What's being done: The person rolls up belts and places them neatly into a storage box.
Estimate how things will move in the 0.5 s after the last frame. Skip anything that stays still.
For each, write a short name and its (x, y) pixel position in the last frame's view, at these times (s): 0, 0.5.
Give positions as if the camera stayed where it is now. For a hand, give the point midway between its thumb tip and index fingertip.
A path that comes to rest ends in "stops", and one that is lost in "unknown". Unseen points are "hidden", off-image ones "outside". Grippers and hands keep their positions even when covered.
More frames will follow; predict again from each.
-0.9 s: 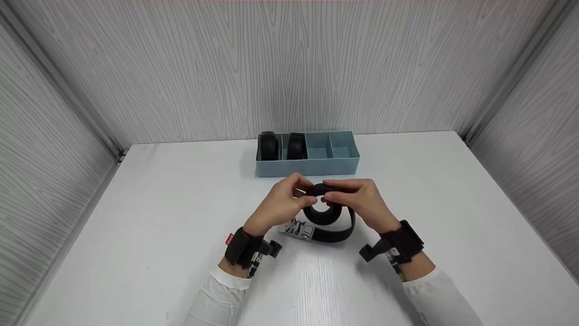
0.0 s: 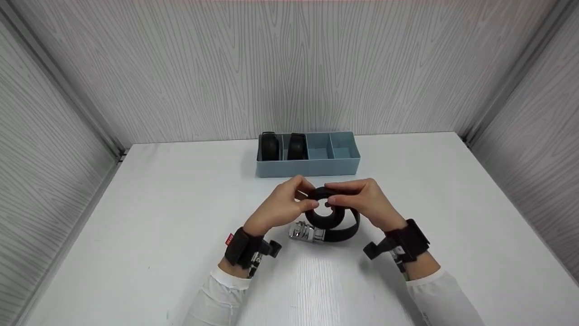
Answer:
right hand: (323, 187) (328, 176)

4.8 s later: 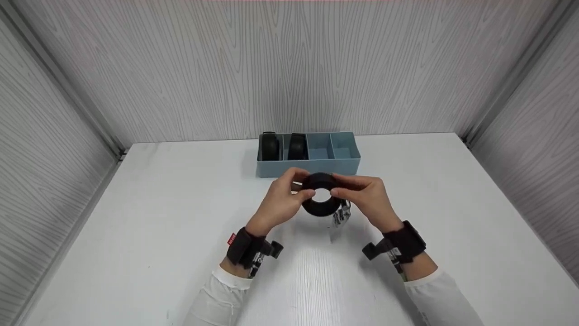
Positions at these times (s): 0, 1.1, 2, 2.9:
left hand: (309, 179) (312, 183) stops

